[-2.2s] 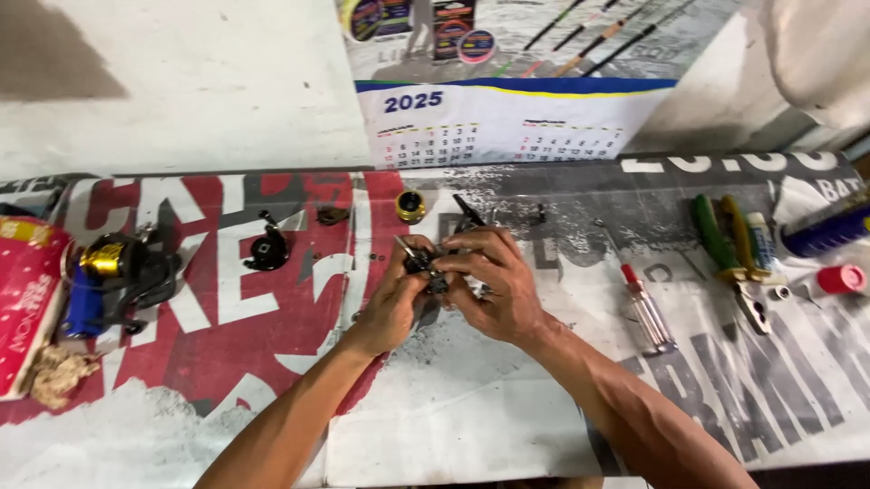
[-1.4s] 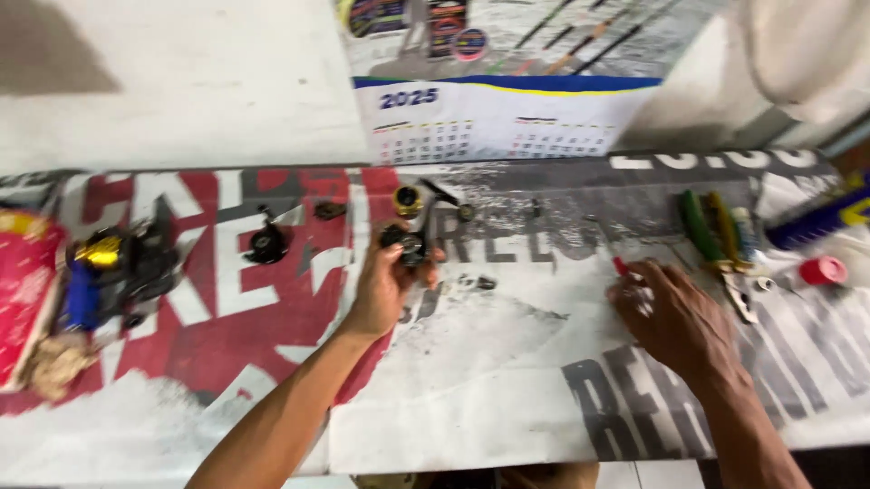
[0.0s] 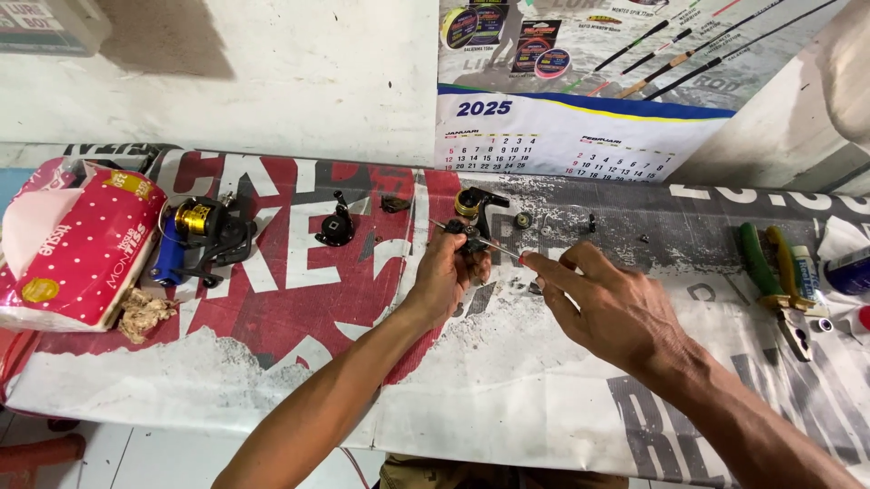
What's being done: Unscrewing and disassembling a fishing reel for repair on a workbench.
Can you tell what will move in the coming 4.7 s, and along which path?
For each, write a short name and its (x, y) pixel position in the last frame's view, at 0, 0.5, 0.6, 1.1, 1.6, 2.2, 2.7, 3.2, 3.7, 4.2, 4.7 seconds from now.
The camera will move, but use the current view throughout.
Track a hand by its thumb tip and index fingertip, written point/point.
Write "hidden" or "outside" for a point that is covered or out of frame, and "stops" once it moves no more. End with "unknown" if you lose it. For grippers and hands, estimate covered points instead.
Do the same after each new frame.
screwdriver with clear and red handle: (546, 272) (539, 277) (539, 280) (556, 277) (560, 289) (560, 294) (557, 283) (553, 279) (558, 280) (553, 282) (577, 289)
left hand: (461, 236)/(479, 241) (462, 240)/(465, 224) (462, 241)/(465, 225) (456, 245)/(468, 230) (459, 252)/(473, 234) (464, 257)/(480, 243) (464, 249)/(477, 230) (466, 248)/(468, 229) (464, 255)/(471, 231) (458, 243)/(474, 229) (459, 239)/(473, 224)
right hand: (549, 286)/(526, 261) (545, 297)/(522, 275) (546, 294)/(525, 278) (572, 290)/(544, 274) (565, 306)/(544, 283) (560, 315)/(545, 289) (566, 300)/(547, 280) (562, 301)/(543, 275) (564, 296)/(545, 277) (555, 297)/(534, 280) (579, 300)/(563, 280)

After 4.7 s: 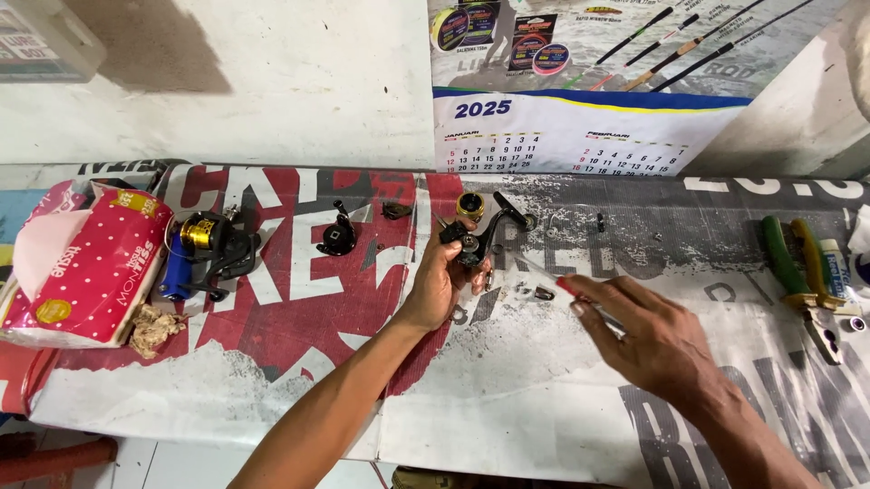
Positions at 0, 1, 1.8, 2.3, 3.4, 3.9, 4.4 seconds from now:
black fishing reel body: (470, 246) (501, 271) (499, 266) (500, 265) (509, 260) stops
screwdriver with clear and red handle: (578, 296) hidden (664, 305) stops
left hand: (458, 246)/(473, 229) (494, 284)/(501, 257) (491, 278)/(502, 258) (495, 275)/(505, 253) (489, 271)/(512, 233) (494, 274)/(512, 236) (497, 274)/(513, 245)
right hand: (583, 306)/(565, 286) (586, 300)/(582, 282) (512, 278)/(507, 273) (513, 276)/(516, 267) (526, 273)/(527, 251) (520, 275)/(534, 244) (528, 270)/(526, 252)

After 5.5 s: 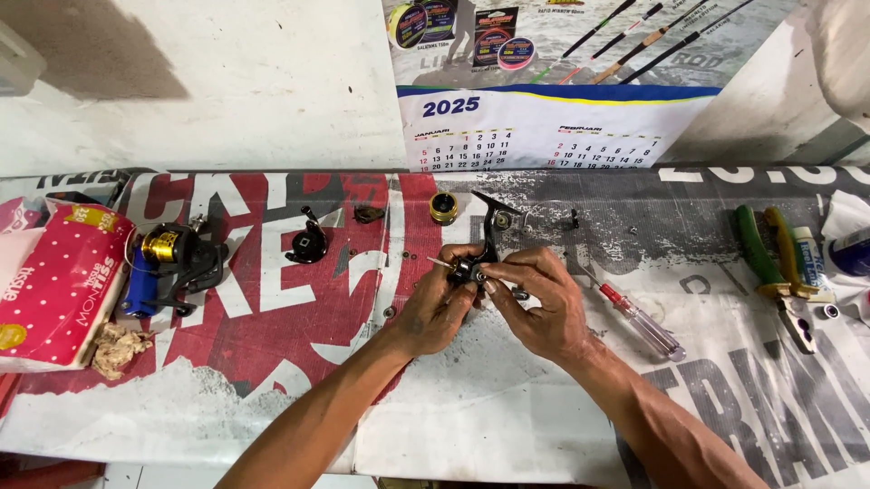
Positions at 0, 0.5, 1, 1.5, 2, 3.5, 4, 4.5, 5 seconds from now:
black fishing reel body: (470, 269) (472, 270) (470, 267) (424, 231) (479, 272) (481, 279) (475, 274) (474, 276) (450, 262)
screwdriver with clear and red handle: (625, 308) (625, 308) (625, 308) (625, 308) (625, 308) (625, 308) (625, 308) (625, 308) (618, 293)
left hand: (471, 287)/(482, 258) (471, 288)/(484, 265) (467, 282)/(479, 260) (417, 243)/(425, 230) (476, 291)/(488, 262) (476, 297)/(492, 280) (472, 291)/(486, 272) (473, 295)/(488, 271) (441, 268)/(459, 261)
right hand: (491, 278)/(484, 265) (488, 283)/(485, 271) (499, 274)/(495, 264) (557, 244)/(555, 230) (494, 285)/(493, 270) (492, 291)/(483, 280) (494, 283)/(487, 273) (493, 284)/(488, 276) (532, 261)/(527, 246)

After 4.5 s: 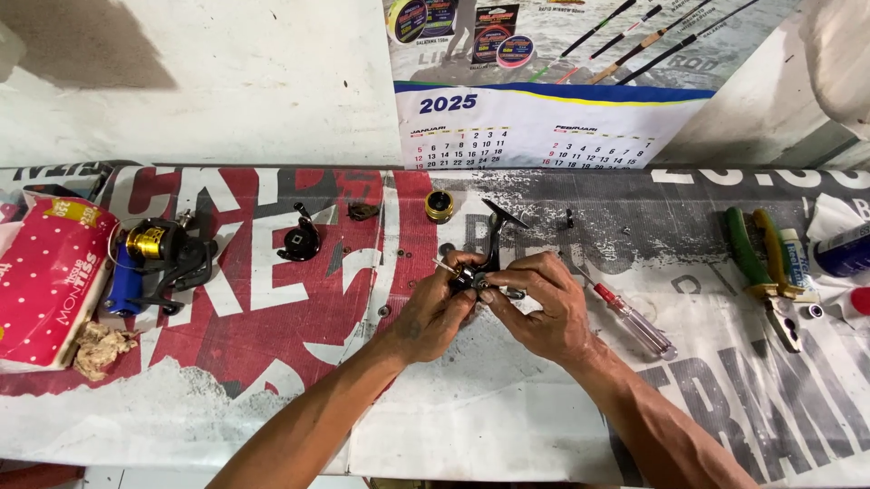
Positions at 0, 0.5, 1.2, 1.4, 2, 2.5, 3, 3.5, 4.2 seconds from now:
black fishing reel body: (472, 276) (446, 261) (425, 248) (429, 251) (443, 260) (451, 269) (452, 277) (455, 278) (449, 268)
screwdriver with clear and red handle: (620, 307) (613, 292) (606, 278) (548, 268) (506, 278) (508, 282) (510, 284) (514, 286) (506, 284)
left hand: (470, 295)/(485, 271) (437, 267)/(455, 260) (407, 245)/(444, 248) (411, 243)/(446, 259) (430, 250)/(453, 267) (441, 247)/(469, 269) (447, 250)/(464, 263) (448, 250)/(469, 263) (440, 246)/(460, 253)
right hand: (491, 284)/(486, 276) (528, 261)/(523, 246) (585, 269)/(570, 255) (540, 274)/(513, 255) (511, 284)/(478, 272) (515, 288)/(476, 271) (517, 291)/(482, 278) (520, 286)/(492, 278) (523, 293)/(479, 278)

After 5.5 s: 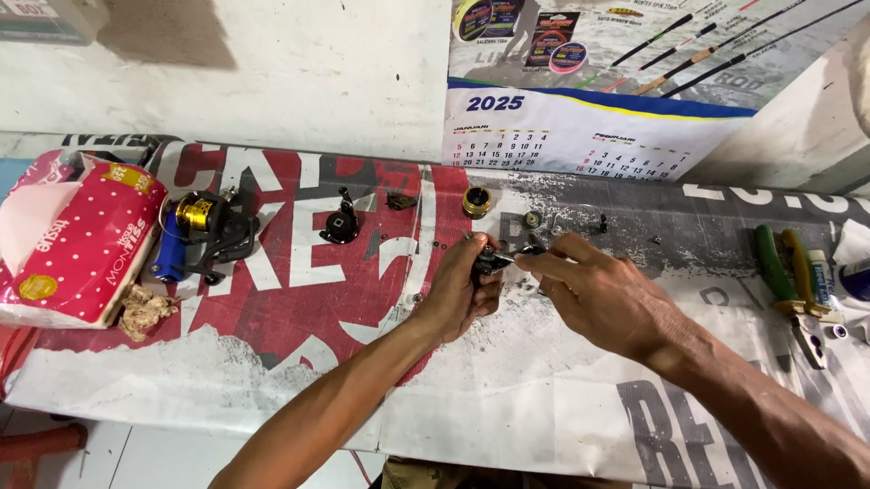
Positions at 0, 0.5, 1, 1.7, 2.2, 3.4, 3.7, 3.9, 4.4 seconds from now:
right hand: (551, 279)/(523, 267) (558, 285)/(526, 275) (547, 274)/(517, 267) (576, 282)/(525, 257) (560, 287)/(519, 258) (551, 290)/(518, 272) (550, 278)/(519, 262) stops

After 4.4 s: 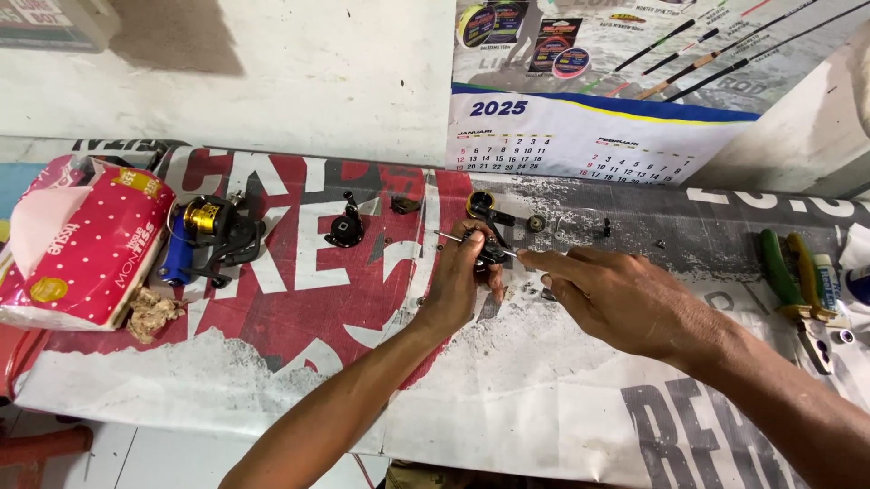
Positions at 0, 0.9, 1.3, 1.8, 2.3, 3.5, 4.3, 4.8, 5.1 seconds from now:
left hand: (478, 235)/(493, 234) (478, 237)/(495, 240) (482, 237)/(498, 240) (485, 243)/(503, 246) (478, 236)/(500, 241) (482, 237)/(499, 241) (475, 238)/(495, 241) (482, 240)/(499, 242) (492, 241)/(502, 251)

